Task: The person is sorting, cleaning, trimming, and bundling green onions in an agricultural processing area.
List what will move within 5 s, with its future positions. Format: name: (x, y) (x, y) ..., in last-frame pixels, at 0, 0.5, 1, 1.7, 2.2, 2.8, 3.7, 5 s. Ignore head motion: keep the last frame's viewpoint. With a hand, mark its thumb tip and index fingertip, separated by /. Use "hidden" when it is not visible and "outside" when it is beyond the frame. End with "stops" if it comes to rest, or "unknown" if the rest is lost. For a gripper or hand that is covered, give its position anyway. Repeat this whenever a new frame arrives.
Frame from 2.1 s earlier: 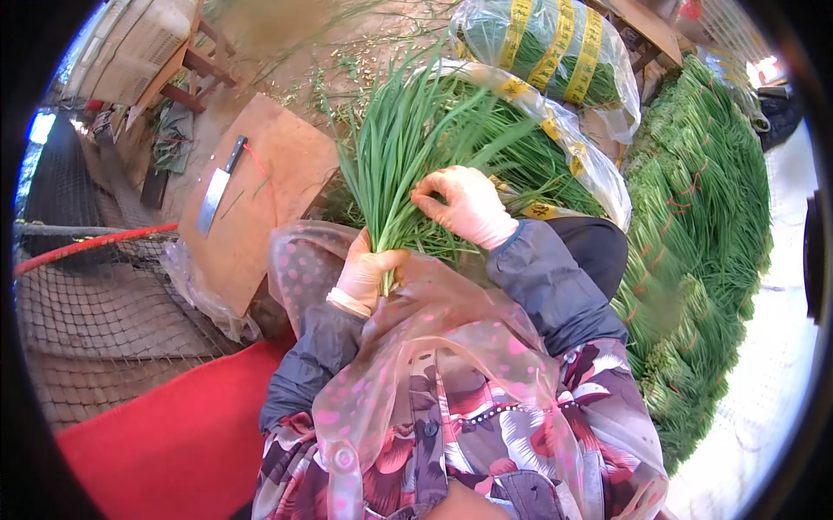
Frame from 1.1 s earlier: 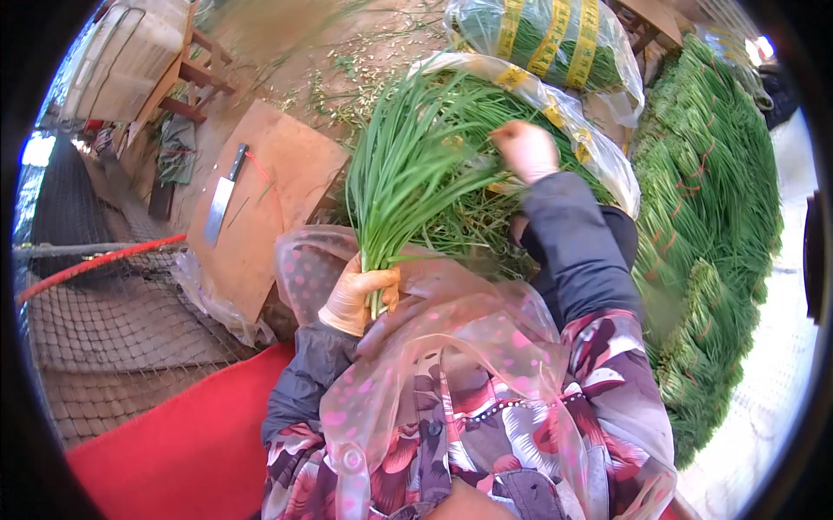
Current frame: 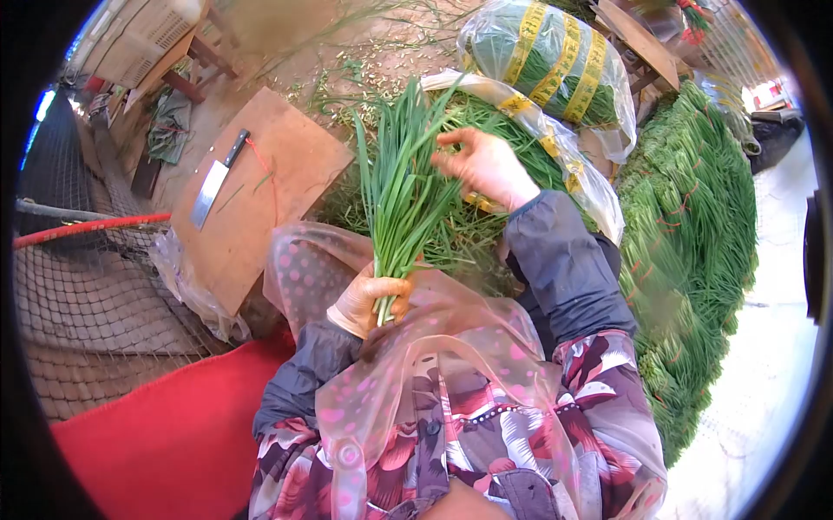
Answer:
small bunch of green onions: (401, 201) (409, 210) (371, 211) (314, 116) (233, 202) (245, 184) stops
left hand: (404, 286)/(418, 259) (414, 295)/(425, 269) (369, 271)/(390, 254) (401, 204)/(374, 160) (265, 233)/(259, 224) (255, 166)/(248, 143) (434, 140)/(433, 131) (431, 149)/(435, 150)
right hand: (441, 143)/(447, 137) (430, 191)/(437, 191) (548, 184)/(550, 173) (300, 167)/(302, 160) (256, 178)/(235, 172) (306, 208)/(286, 194) (462, 140)/(465, 109) (492, 124)/(496, 104)

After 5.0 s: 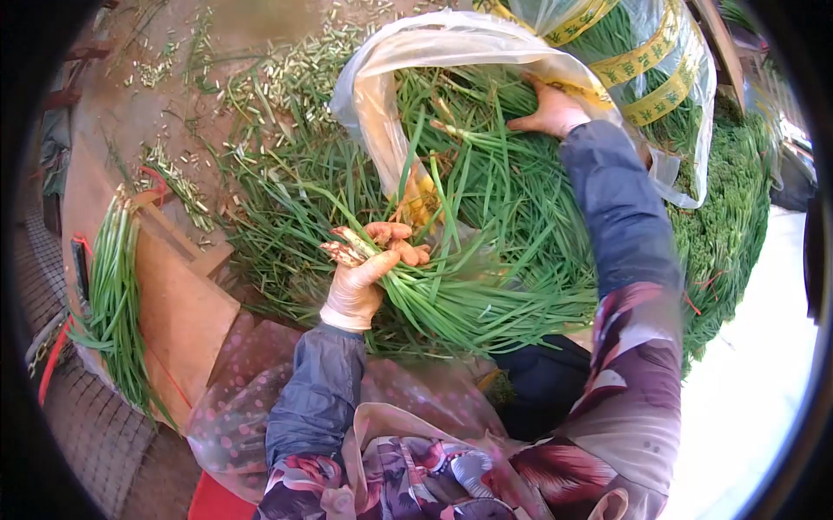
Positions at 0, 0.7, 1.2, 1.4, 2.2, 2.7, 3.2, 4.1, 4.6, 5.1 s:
large bunch of green onions: (449, 299) (467, 324) (462, 338) (487, 356) (544, 438) (615, 435) (744, 405) outside hidden (361, 475)
left hand: (395, 255)/(403, 231) (410, 269)/(408, 245) (411, 298)/(403, 274) (424, 317)/(417, 289) (510, 444)/(516, 407) (604, 485)/(656, 364) (535, 266)/(541, 232) outside unknown
right hand: (518, 126)/(528, 76) (519, 285)/(537, 234) (453, 227)/(467, 138) (560, 227)/(594, 140) (566, 456)/(668, 359) (622, 431)/(655, 369) unknown

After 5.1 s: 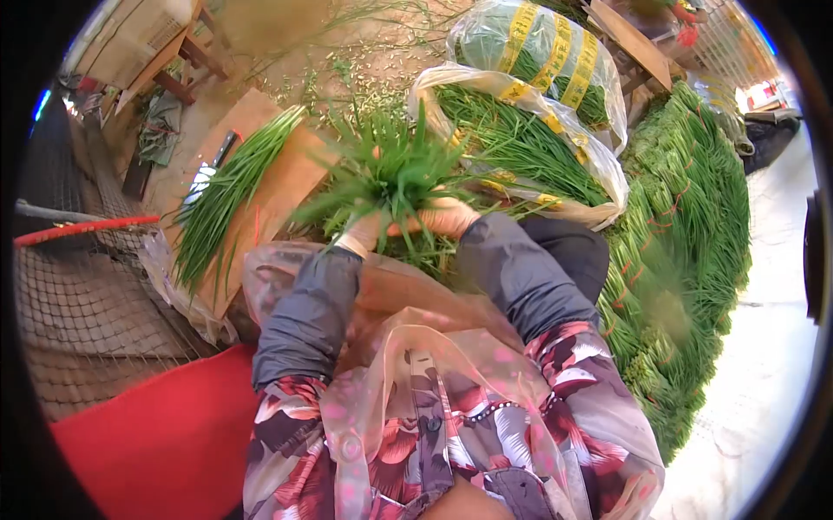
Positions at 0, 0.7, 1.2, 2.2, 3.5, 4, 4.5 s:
large bunch of green onions: (393, 182) (378, 285) (393, 205) (371, 251) (335, 266) (340, 262) (320, 286)
left hand: (399, 216)/(395, 195) (383, 233)/(433, 247) (395, 252)/(415, 240) (362, 344)/(363, 295) (302, 330)/(293, 292) (304, 310)/(304, 268) (274, 319)/(282, 274)
right hand: (391, 235)/(378, 176) (375, 315)/(347, 301) (462, 235)/(408, 231) (447, 132)/(443, 130) (459, 126)/(458, 121) (408, 175)/(406, 163) (421, 196)/(423, 185)

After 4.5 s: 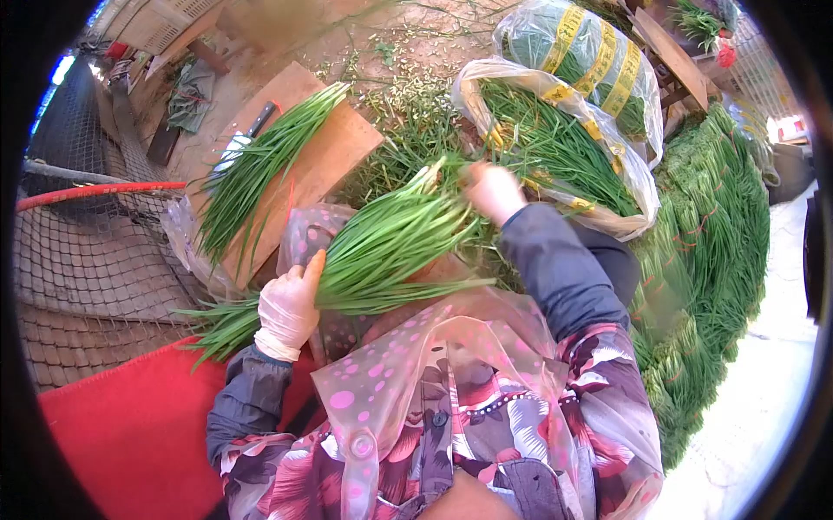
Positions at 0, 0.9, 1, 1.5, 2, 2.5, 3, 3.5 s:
large bunch of green onions: (358, 266) (342, 304) (349, 299) (326, 291) (327, 291) (351, 277) (348, 224) (359, 233)
left hand: (305, 295)/(320, 250) (363, 289)/(361, 267) (372, 286)/(369, 263) (341, 283)/(339, 261) (340, 282)/(340, 260) (339, 285)/(340, 253) (329, 285)/(323, 243) (354, 314)/(358, 270)
right hand: (465, 187)/(466, 176) (490, 198)/(497, 193) (491, 192)/(496, 188) (468, 192)/(471, 182) (464, 193)/(465, 184) (461, 142)/(458, 161) (677, 90)/(660, 95) (459, 158)/(467, 110)

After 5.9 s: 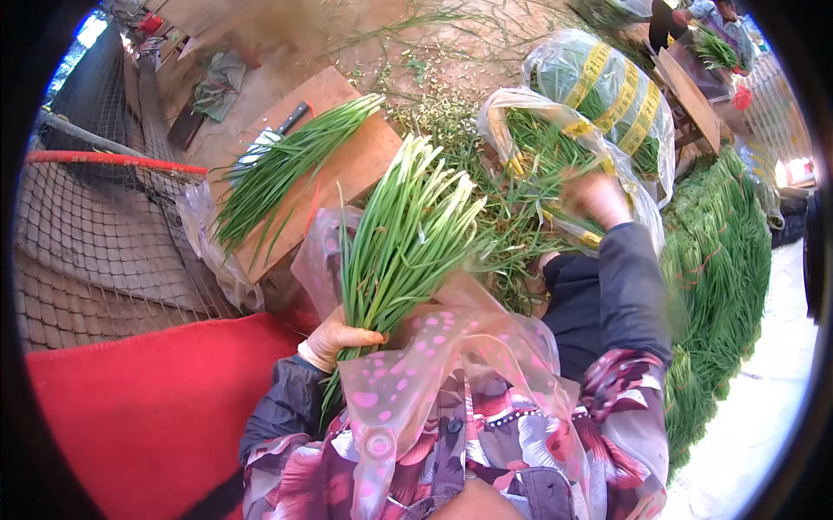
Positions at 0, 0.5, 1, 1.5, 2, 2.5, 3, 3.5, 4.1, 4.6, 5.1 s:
large bunch of green onions: (391, 260) (405, 257) (380, 250) (388, 262) (381, 276) (386, 267) (391, 243) (377, 248) (388, 254) (376, 240) (364, 251)
left hand: (379, 341)/(390, 304) (409, 342)/(410, 286) (372, 342)/(383, 295) (392, 351)/(390, 302) (372, 362)/(381, 315) (369, 361)/(384, 319) (367, 337)/(382, 305) (375, 328)/(382, 300) (380, 325)/(387, 307) (376, 309)/(382, 292) (364, 329)/(374, 295)
right hand: (552, 219)/(559, 199) (447, 187)/(451, 198) (569, 198)/(575, 189) (464, 185)/(461, 185) (568, 193)/(581, 185) (581, 160)/(569, 163) (528, 171)/(510, 173) (504, 206)/(497, 197) (469, 223)/(458, 224) (407, 274)/(412, 250) (539, 232)/(543, 196)

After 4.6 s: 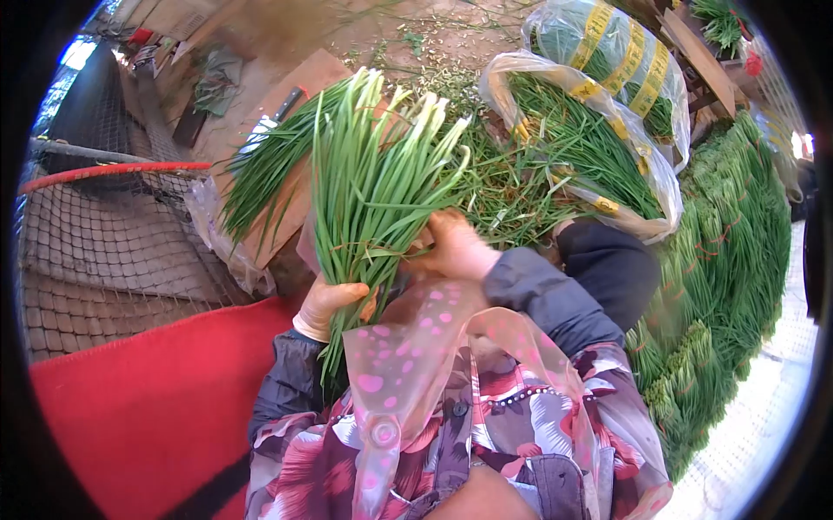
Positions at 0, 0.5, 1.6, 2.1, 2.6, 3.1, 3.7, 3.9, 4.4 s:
large bunch of green onions: (364, 214) (355, 228) (381, 223) (405, 237) (399, 217) (390, 208) (462, 188) (481, 193) (454, 195)
left hand: (367, 286)/(376, 268) (356, 307)/(369, 272) (393, 292)/(396, 263) (396, 303)/(404, 271) (415, 278)/(418, 250) (386, 289)/(397, 257) (446, 252)/(455, 194) (421, 257)/(413, 191) (470, 280)/(474, 254)
right hand: (404, 249)/(411, 223) (548, 198)/(550, 160) (418, 243)/(425, 218) (699, 92)/(693, 88) (399, 259)/(407, 250) (523, 216)/(527, 210) (482, 175)/(445, 164) (496, 184)/(452, 171) (463, 213)/(443, 194)

